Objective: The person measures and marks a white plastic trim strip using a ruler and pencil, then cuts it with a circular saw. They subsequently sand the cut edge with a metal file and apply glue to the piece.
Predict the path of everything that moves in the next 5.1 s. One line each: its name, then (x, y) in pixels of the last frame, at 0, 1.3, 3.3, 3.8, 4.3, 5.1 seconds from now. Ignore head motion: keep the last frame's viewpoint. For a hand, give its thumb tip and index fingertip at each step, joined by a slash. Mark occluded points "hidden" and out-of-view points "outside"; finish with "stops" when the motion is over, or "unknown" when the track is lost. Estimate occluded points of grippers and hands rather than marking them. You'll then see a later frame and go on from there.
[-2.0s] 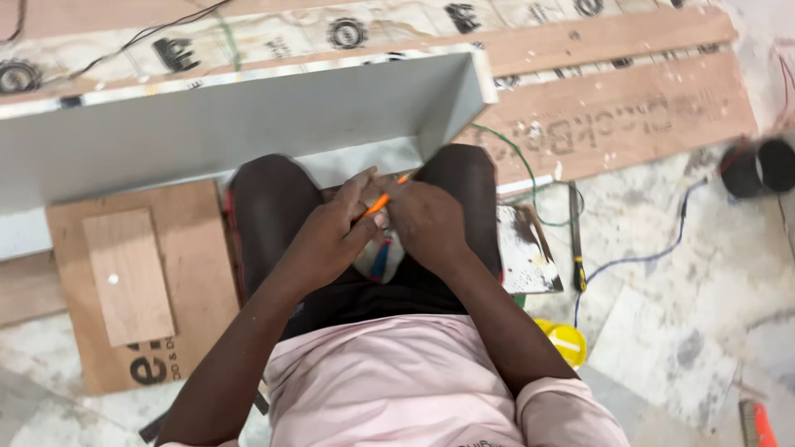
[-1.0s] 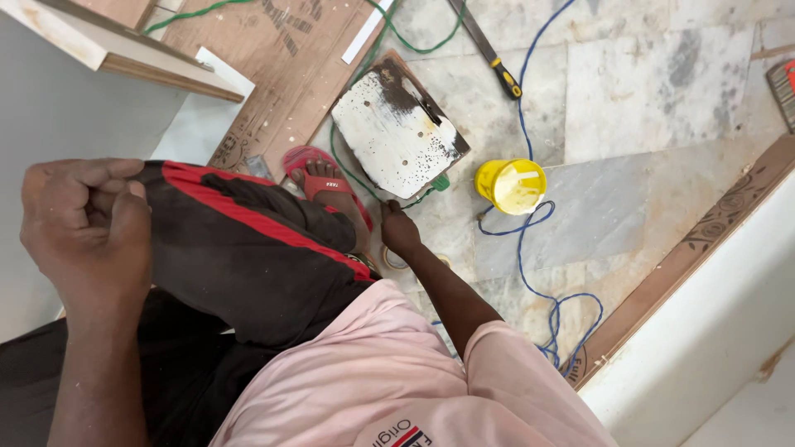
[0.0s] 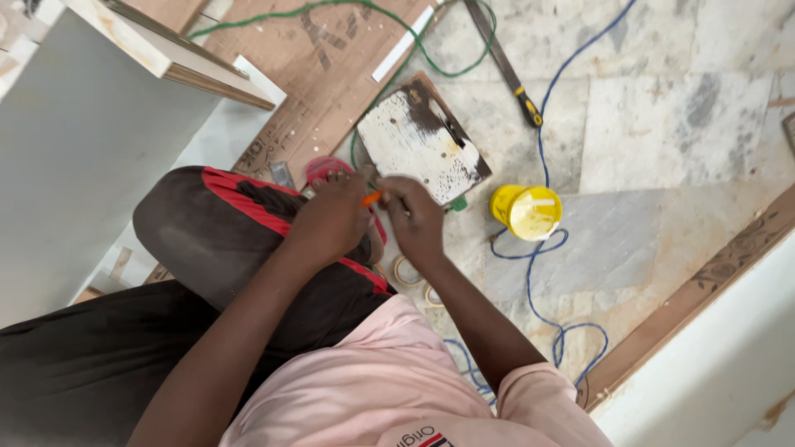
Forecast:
orange utility knife: (371, 199) (78, 350) hidden hidden hidden hidden
short white plastic trim strip: hidden hidden hidden (172, 250) (168, 270) (177, 268)
left hand: (365, 210)/(365, 169) (99, 348)/(96, 354) unknown
right hand: (388, 200)/(386, 181) (443, 98)/(452, 83) (551, 229)/(552, 227) (279, 252)/(288, 204) (230, 242)/(219, 244) (209, 258)/(198, 220)

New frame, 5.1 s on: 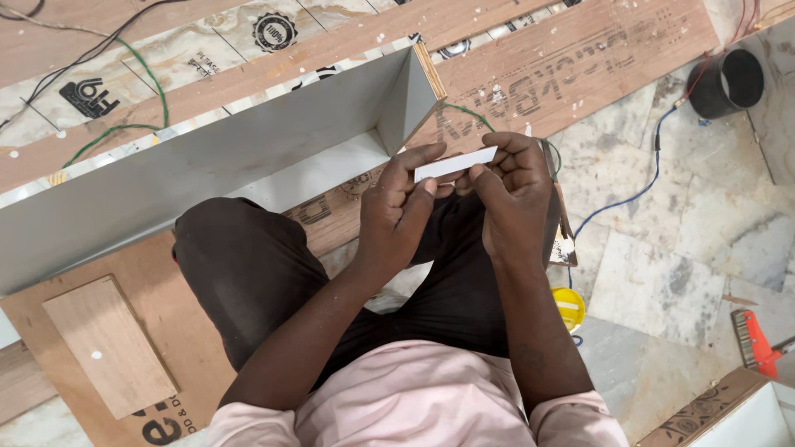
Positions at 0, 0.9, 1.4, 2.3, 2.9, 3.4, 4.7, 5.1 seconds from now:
short white plastic trim strip: (455, 164) (341, 130) (351, 142) (345, 66) (366, 94) (374, 110) (370, 116) (358, 110)
left hand: (429, 180)/(437, 145) (321, 119)/(333, 130) (344, 150)/(362, 129) (343, 97)/(337, 24) (352, 123)/(367, 46) (373, 132)/(373, 54) (356, 125)/(366, 62) (344, 124)/(366, 53)
right hand: (475, 166)/(489, 137) (361, 161)/(364, 164) (326, 209)/(332, 201) (429, 184)/(435, 120) (414, 183)/(412, 123) (425, 181)/(424, 116) (433, 188)/(432, 120) (435, 186)/(433, 118)

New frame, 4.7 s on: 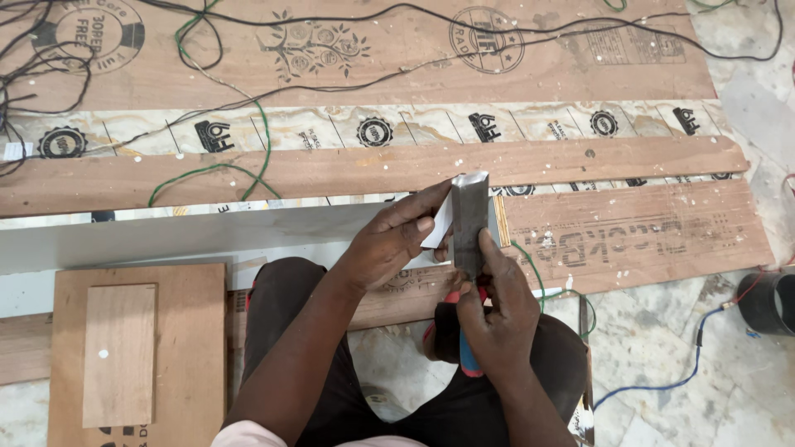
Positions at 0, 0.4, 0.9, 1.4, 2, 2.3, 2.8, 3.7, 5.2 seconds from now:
short white plastic trim strip: (441, 219) (435, 211) (438, 211) (438, 211) (440, 210) (449, 161) (441, 136) (441, 138) (451, 130)
wide chisel with blue and red handle: (470, 272) (471, 270) (471, 269) (468, 269) (467, 268) (465, 240) (467, 208) (490, 210) (470, 204)
left hand: (429, 221)/(450, 184) (424, 216)/(453, 178) (426, 217)/(454, 179) (427, 215)/(452, 179) (430, 210)/(453, 181) (434, 165)/(456, 134) (431, 131)/(462, 100) (424, 138)/(455, 112) (441, 137)/(456, 95)
right hand: (472, 287)/(487, 234) (474, 285)/(489, 233) (474, 283)/(490, 230) (470, 285)/(486, 231) (472, 284)/(484, 228) (464, 247)/(477, 193) (464, 206)/(478, 157) (484, 212)/(497, 163) (467, 200)/(490, 152)

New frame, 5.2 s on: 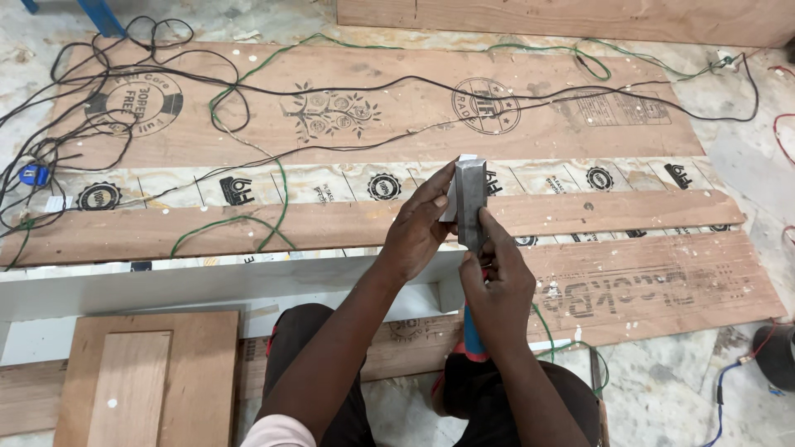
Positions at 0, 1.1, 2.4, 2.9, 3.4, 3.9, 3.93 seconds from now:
short white plastic trim strip: (452, 192) (457, 190) (463, 211) (487, 232) (463, 178) (447, 160) (447, 158)
wide chisel with blue and red handle: (473, 257) (465, 259) (494, 248) (538, 237) (529, 250) (475, 268) (473, 270)
left hand: (443, 199)/(455, 163) (446, 202)/(458, 167) (464, 221)/(464, 210) (445, 214)/(457, 227) (440, 197)/(453, 190) (440, 201)/(450, 179) (440, 200)/(451, 178)
right hand: (470, 254)/(488, 211) (463, 260)/(480, 214) (481, 231)/(509, 202) (510, 237)/(538, 190) (513, 246)/(551, 205) (461, 265)/(473, 221) (459, 266)/(472, 222)

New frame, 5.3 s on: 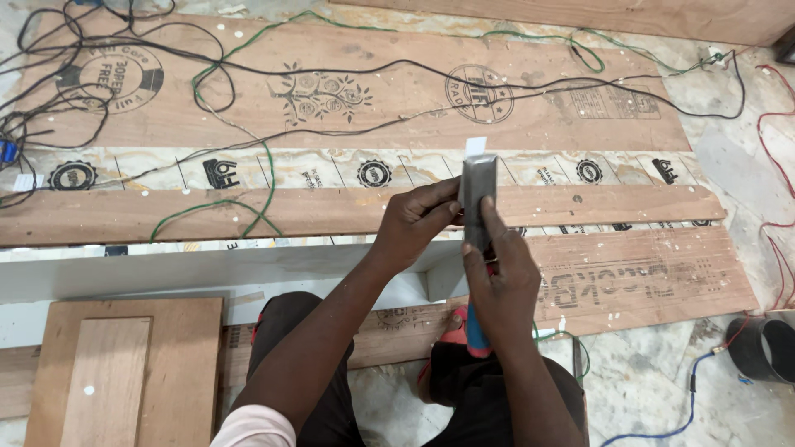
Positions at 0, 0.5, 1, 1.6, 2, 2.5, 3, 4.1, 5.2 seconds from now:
short white plastic trim strip: (470, 171) (466, 167) (467, 180) (465, 178) (465, 176) (468, 174) (467, 176) (458, 174) (463, 200)
wide chisel with blue and red handle: (478, 253) (473, 260) (479, 253) (476, 257) (480, 247) (475, 261) (482, 251) (476, 252) (495, 245)
left hand: (455, 206)/(465, 181) (452, 206)/(462, 183) (453, 209)/(465, 186) (450, 207)/(461, 184) (450, 206)/(461, 184) (450, 206)/(461, 183) (449, 206)/(460, 183) (442, 205)/(454, 181) (463, 223)/(470, 218)
right hand: (468, 250)/(488, 203) (462, 253)/(482, 206) (469, 244)/(493, 197) (465, 249)/(486, 201) (468, 244)/(489, 196) (464, 251)/(486, 204) (469, 247)/(488, 200) (465, 249)/(484, 202) (476, 228)/(516, 201)

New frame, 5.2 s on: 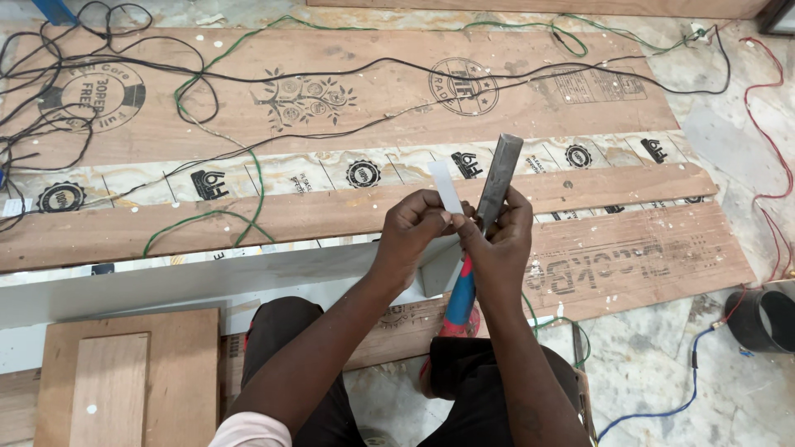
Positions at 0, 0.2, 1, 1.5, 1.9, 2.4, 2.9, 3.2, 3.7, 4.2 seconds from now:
short white plastic trim strip: (446, 190) (446, 206) (458, 208) (431, 164) (435, 166) (454, 164) (464, 165) (463, 167) (458, 170) (457, 177)
wide chisel with blue and red handle: (481, 233) (483, 229) (512, 229) (490, 256) (476, 257) (463, 262) (468, 259) (475, 256) stops
left hand: (447, 213)/(454, 208) (450, 215)/(455, 212) (425, 191)/(439, 204) (397, 168)/(411, 165) (402, 175)/(407, 170) (431, 194)/(436, 164) (436, 202)/(444, 171) (434, 203)/(443, 174) stops
right hand: (460, 218)/(499, 187) (464, 219)/(498, 187) (490, 219)/(524, 180) (466, 252)/(498, 196) (452, 252)/(478, 200) (439, 255)/(468, 203) (442, 252)/(469, 200) (448, 251)/(475, 197) (449, 251)/(478, 194) (456, 246)/(490, 190)

